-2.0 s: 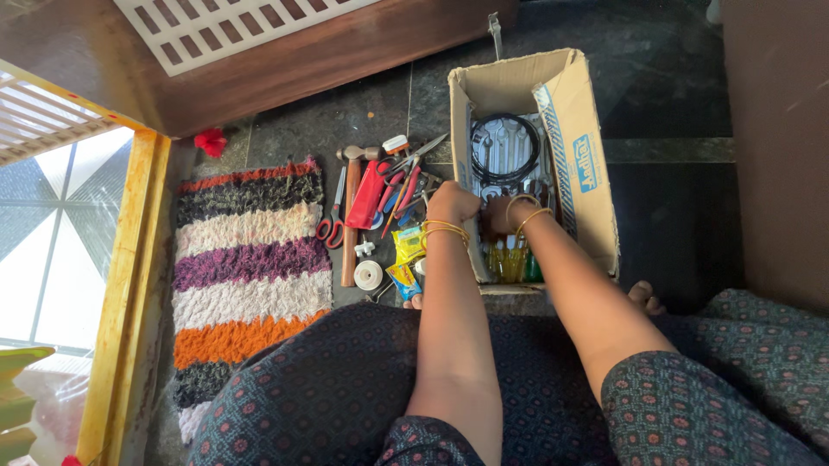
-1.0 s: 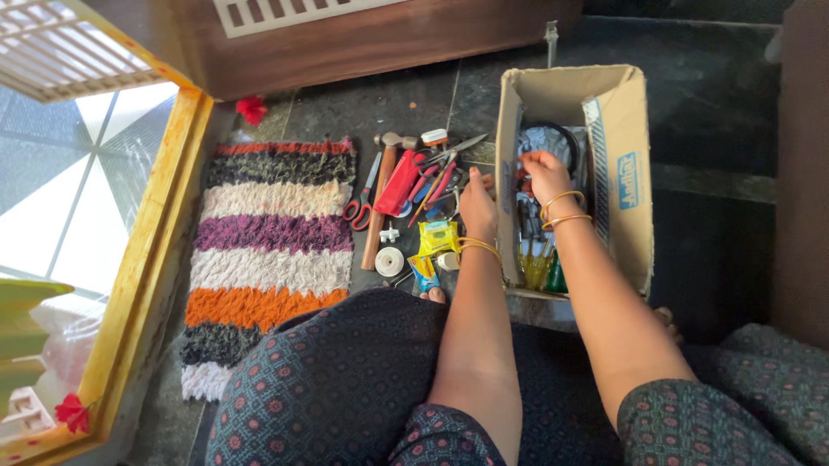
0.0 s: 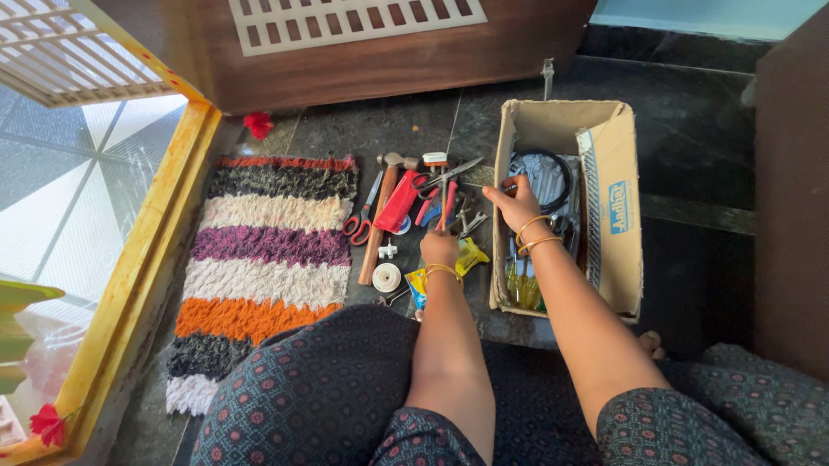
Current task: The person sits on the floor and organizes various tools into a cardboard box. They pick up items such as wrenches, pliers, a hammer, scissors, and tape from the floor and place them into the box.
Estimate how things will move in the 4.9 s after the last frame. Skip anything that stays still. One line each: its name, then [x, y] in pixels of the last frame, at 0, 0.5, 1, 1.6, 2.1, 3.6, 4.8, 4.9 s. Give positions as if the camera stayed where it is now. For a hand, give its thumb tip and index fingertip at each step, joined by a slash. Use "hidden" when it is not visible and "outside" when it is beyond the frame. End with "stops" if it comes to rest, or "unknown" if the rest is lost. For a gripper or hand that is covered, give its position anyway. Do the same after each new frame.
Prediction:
thin orange-handled paintbrush: [444, 202] [533, 123] [584, 192] [570, 253] [574, 264] [574, 266] hidden hidden
left hand: [448, 231]/[444, 233] [501, 165]/[504, 161] [545, 172]/[548, 171] [483, 172]/[482, 169] [487, 176]/[487, 175] [489, 176]/[490, 175] [499, 189]/[520, 189] [497, 192]/[518, 193]
right hand: [486, 190]/[504, 186] [538, 133]/[520, 147] [609, 142]/[611, 125] [567, 217]/[563, 210] [576, 216]/[580, 217] [583, 216]/[586, 216] [490, 183]/[502, 178] [482, 189]/[506, 173]

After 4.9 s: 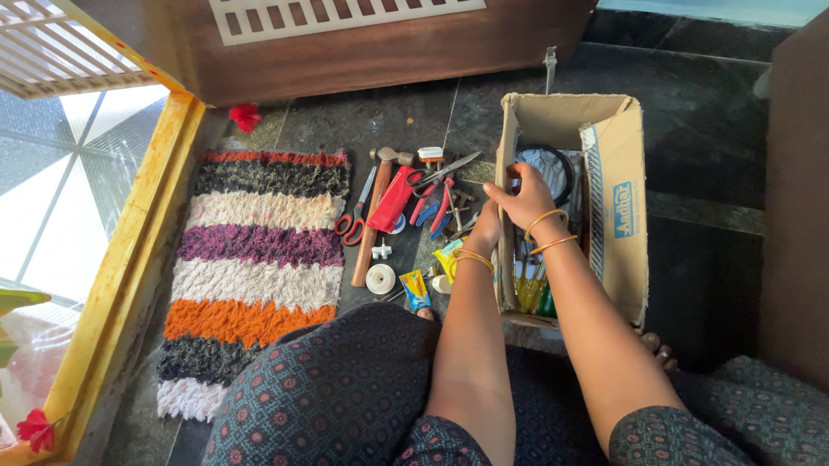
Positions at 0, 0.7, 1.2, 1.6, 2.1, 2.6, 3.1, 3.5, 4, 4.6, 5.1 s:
flat red tool pouch: [392, 199] [392, 199] [392, 199] [392, 199] [402, 203] [395, 197] [435, 144] [576, 184] [605, 191] [570, 202] [534, 209]
left hand: [500, 187]/[521, 188] [429, 212]/[417, 204] [395, 213]/[393, 211] [380, 221]/[384, 216] [398, 228]/[392, 227] [375, 206]/[376, 209] [399, 135]/[393, 131] [543, 143]/[540, 127] [579, 147]/[557, 129] [524, 200]/[491, 175] [512, 211]/[507, 206]
right hand: [487, 187]/[511, 169] [498, 189]/[518, 171] [497, 186]/[516, 178] [493, 187]/[514, 179] [493, 188]/[514, 181] [492, 184]/[513, 180] [552, 172]/[551, 170] [542, 207]/[547, 164] [592, 193]/[588, 169] [560, 206]/[570, 197] [533, 213]/[541, 200]

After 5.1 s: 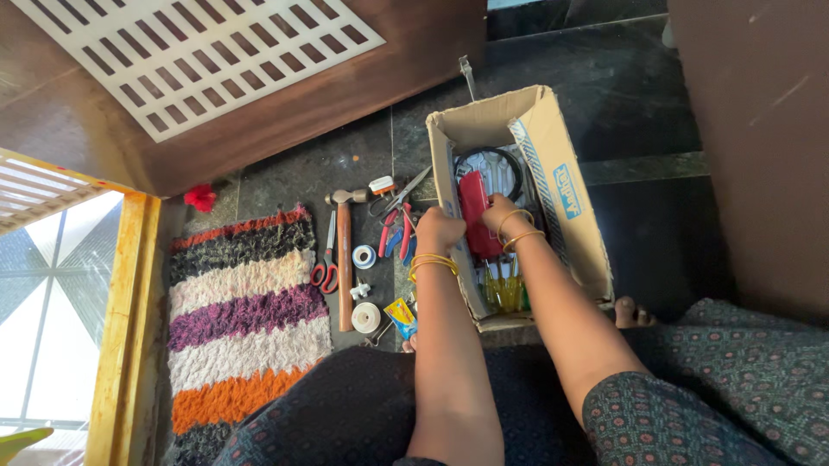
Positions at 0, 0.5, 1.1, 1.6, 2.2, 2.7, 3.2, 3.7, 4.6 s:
flat red tool pouch: [477, 215] [475, 228] [472, 236] [466, 241] stops
scissors with thin red-and-black handles: [403, 193] [403, 193] [403, 193] [403, 193] [396, 200] [397, 198] [385, 204] [392, 164] [512, 210]
left hand: [454, 224]/[450, 220] [454, 226]/[447, 226] [455, 229]/[448, 223] [460, 236]/[456, 216] [407, 214]/[400, 214] [399, 216]/[392, 215] [401, 216]/[377, 227] [408, 181]/[399, 177] [442, 199]/[424, 196]
right hand: [482, 217]/[487, 203] [473, 230]/[475, 220] [456, 192]/[467, 192] [432, 203]/[449, 183] [432, 202]/[444, 188] [429, 198]/[441, 196] [441, 189]/[445, 194] [487, 179]/[479, 188] [506, 210]/[505, 195]

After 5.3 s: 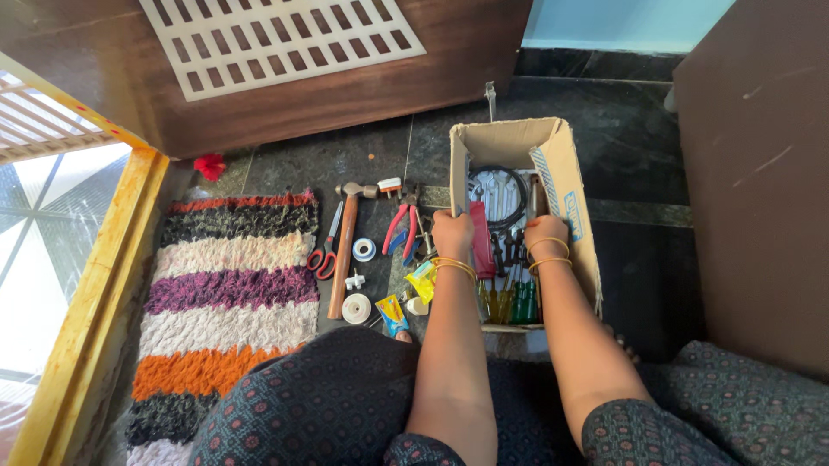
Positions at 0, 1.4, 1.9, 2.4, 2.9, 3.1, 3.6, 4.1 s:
pink-handled pliers: [403, 223] [403, 223] [403, 223] [403, 223] [403, 223] [403, 223] [403, 223] [421, 201]
left hand: [462, 216]/[453, 215] [465, 217]/[455, 216] [464, 217]/[454, 217] [463, 217]/[455, 218] [463, 217]/[454, 218] [467, 212]/[457, 218] [431, 218]/[429, 218] [428, 236]/[396, 221]
right hand: [531, 228]/[528, 225] [531, 234]/[531, 225] [530, 234]/[529, 225] [526, 236]/[524, 231] [521, 241]/[521, 236] [510, 239]/[516, 230] [501, 207]/[499, 204] [501, 210]/[495, 208]

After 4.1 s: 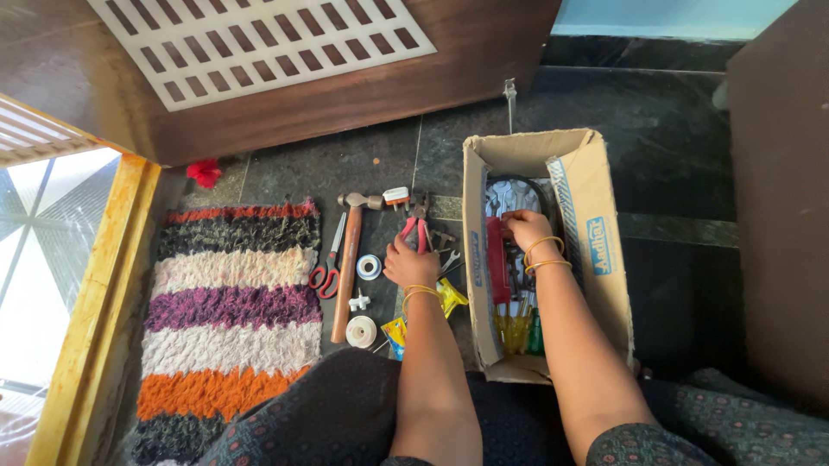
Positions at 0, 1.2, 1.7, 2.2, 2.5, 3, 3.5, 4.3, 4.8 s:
pink-handled pliers: [416, 227] [414, 233] [421, 253] [480, 136] hidden hidden hidden [672, 179] [541, 236]
left hand: [429, 250]/[396, 234] [427, 264]/[407, 254] [447, 276]/[429, 275] [499, 198]/[490, 190] [693, 373]/[734, 395] unknown
right hand: [508, 220]/[501, 217] [521, 212]/[522, 209] [568, 186]/[568, 182] [689, 136]/[658, 122] outside unknown

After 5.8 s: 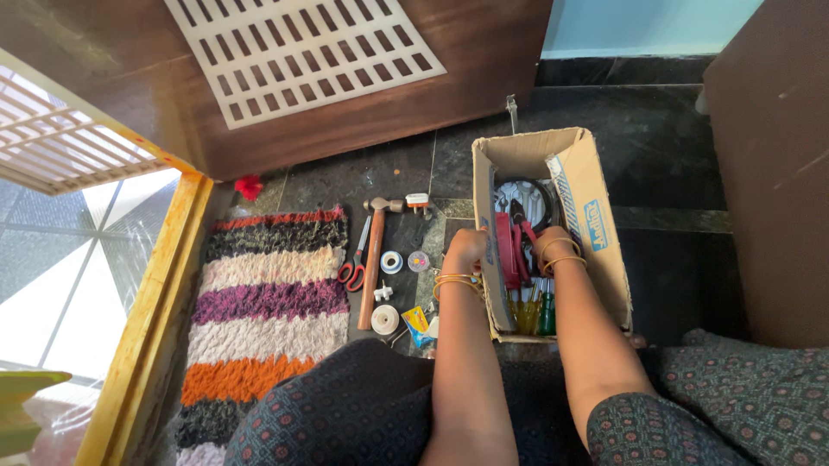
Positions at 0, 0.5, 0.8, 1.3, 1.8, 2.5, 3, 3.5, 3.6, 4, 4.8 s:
small blue-handled wire cutter: hidden hidden hidden [453, 281] [459, 282] [433, 231] [523, 183] [562, 211] [558, 217] [546, 235] [551, 240]
left hand: [486, 225]/[488, 244] [485, 233]/[489, 247] [481, 236]/[486, 238] [463, 298]/[463, 297] [484, 281]/[464, 269] [431, 232]/[423, 224] [518, 199]/[516, 175] [487, 229]/[474, 220] [486, 233]/[476, 222] stops
right hand: [534, 248]/[535, 244] [537, 263]/[551, 257] [540, 255]/[548, 251] [509, 234]/[510, 233] [510, 237]/[511, 235] [561, 188]/[558, 188] [536, 188]/[529, 187] [561, 214]/[563, 208] [561, 220]/[566, 210] [562, 226]/[560, 223] [556, 238]/[557, 229]

